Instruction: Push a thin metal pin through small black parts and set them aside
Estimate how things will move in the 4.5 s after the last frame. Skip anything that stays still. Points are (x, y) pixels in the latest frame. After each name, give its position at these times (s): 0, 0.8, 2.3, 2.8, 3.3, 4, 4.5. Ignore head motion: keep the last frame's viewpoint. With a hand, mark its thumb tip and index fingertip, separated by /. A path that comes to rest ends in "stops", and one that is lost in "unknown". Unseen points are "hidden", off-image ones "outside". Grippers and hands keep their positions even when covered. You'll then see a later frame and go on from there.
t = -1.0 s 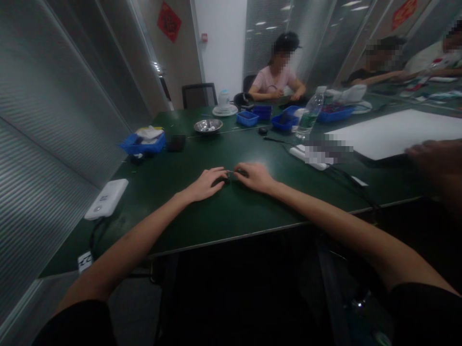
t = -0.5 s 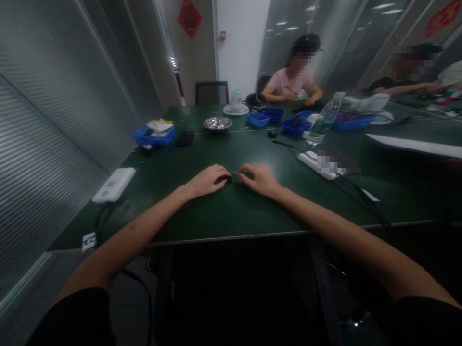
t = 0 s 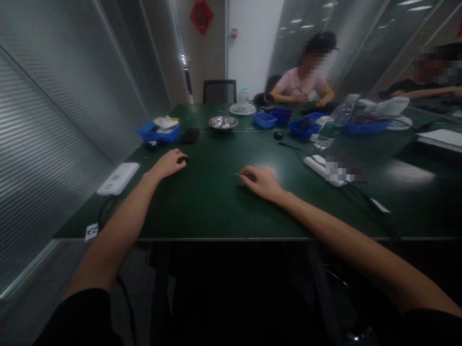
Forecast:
left hand: (187, 163)/(190, 159) (179, 158)/(180, 151) (175, 156)/(175, 155) (178, 157)/(180, 155) (181, 159)/(182, 156) (182, 162)/(184, 161) (180, 162)/(181, 162)

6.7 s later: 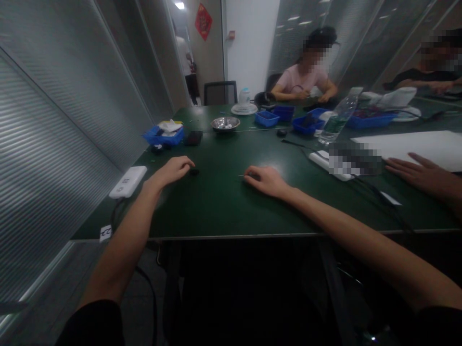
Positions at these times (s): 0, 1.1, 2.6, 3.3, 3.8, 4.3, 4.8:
thin metal pin: (242, 176) (242, 176) (242, 176) (232, 154) (242, 146) stops
small black part: (194, 171) (189, 168) (191, 167) (195, 165) (175, 157) (171, 158) (205, 147)
left hand: (189, 167)/(194, 168) (179, 160)/(183, 155) (189, 167)/(190, 165) (192, 163)/(194, 163) (172, 158)/(175, 152) (172, 158)/(169, 157) (206, 145)/(202, 145)
right hand: (246, 178)/(246, 177) (247, 179)/(246, 177) (247, 179)/(246, 177) (237, 154)/(236, 156) (246, 145)/(245, 149) stops

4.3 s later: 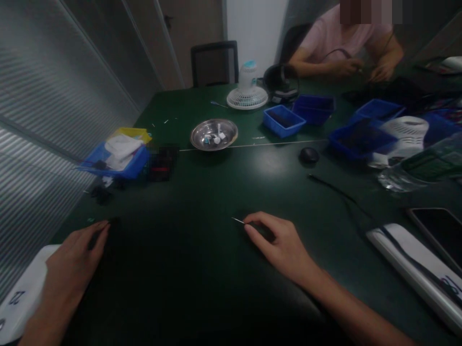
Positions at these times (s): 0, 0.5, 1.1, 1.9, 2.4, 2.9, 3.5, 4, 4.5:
thin metal pin: (239, 221) (238, 222) (239, 228) (237, 226) (250, 212) stops
small black part: (113, 223) (170, 203) (229, 226) (233, 229) (235, 231) (129, 205) (111, 204) stops
left hand: (108, 234)/(108, 223) (166, 210)/(163, 202) (227, 229)/(233, 223) (230, 236)/(239, 225) (230, 237)/(236, 230) (126, 210)/(124, 204) (109, 207)/(103, 206) stops
right hand: (249, 227)/(243, 227) (248, 230)/(243, 228) (249, 234)/(244, 235) (246, 233)/(240, 231) (261, 216)/(255, 219) (262, 218)/(256, 221) stops

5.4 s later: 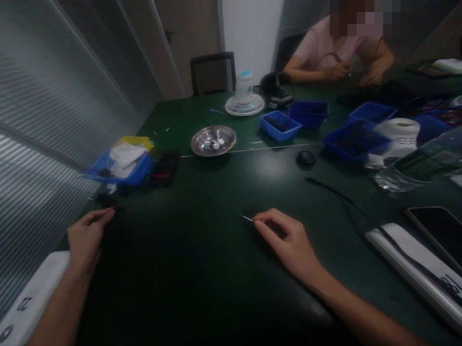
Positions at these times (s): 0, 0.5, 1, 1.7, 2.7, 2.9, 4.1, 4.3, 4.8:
thin metal pin: (248, 218) (247, 220) (243, 227) (238, 237) (238, 243) (236, 245) (254, 215) stops
small black part: (119, 209) (120, 211) (232, 231) (232, 237) (229, 239) (230, 240) (245, 227) (212, 217) (124, 213)
right hand: (259, 223)/(253, 226) (259, 224)/(253, 226) (253, 231)/(249, 233) (249, 243)/(244, 242) (247, 248)/(241, 248) (246, 250)/(240, 250) (263, 219)/(260, 223) stops

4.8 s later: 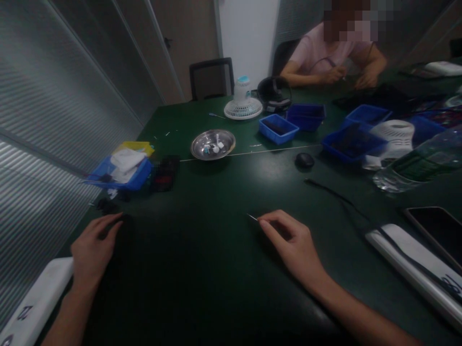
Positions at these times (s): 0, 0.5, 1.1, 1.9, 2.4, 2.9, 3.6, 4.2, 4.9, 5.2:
thin metal pin: (254, 218) (252, 219) (246, 233) (247, 238) (248, 232) (246, 236) (257, 215) stops
small black part: (125, 218) (135, 217) (238, 231) (243, 239) (239, 233) (240, 235) (244, 229) (215, 233) (130, 217) (127, 217)
left hand: (120, 223)/(121, 216) (131, 222)/(135, 216) (238, 234)/(245, 221) (240, 243)/(249, 229) (237, 237)/(244, 217) (237, 239)/(247, 222) (240, 242)/(247, 232) (206, 239)/(215, 229) (121, 223)/(125, 218) (122, 221)/(121, 216)
right hand: (264, 222)/(259, 225) (262, 223)/(257, 225) (256, 237)/(252, 239) (254, 242)/(249, 244) (258, 236)/(255, 239) (255, 242)/(251, 244) (266, 220)/(263, 224) stops

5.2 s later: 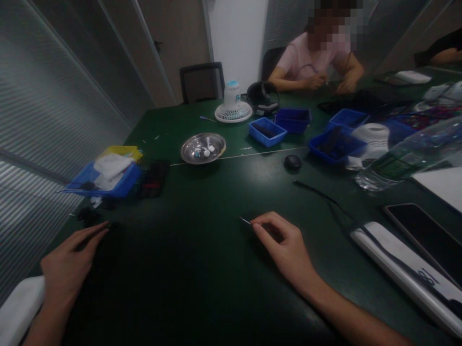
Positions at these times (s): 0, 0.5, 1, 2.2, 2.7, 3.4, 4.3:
thin metal pin: (246, 221) (236, 239) (239, 238) (247, 222) (247, 220) (246, 222) (241, 228)
small black part: (112, 227) (202, 233) (228, 233) (244, 230) (185, 223) (125, 222) (203, 236)
left hand: (105, 232)/(106, 226) (193, 239)/(201, 229) (223, 236)/(233, 217) (243, 244)/(249, 236) (178, 229)/(181, 220) (121, 228)/(121, 220) (194, 242)/(200, 232)
right hand: (257, 226)/(253, 229) (248, 243)/(242, 243) (250, 242)/(247, 245) (257, 226)/(254, 230) (257, 226)/(254, 228) (257, 227)/(253, 229) (252, 233)/(248, 233)

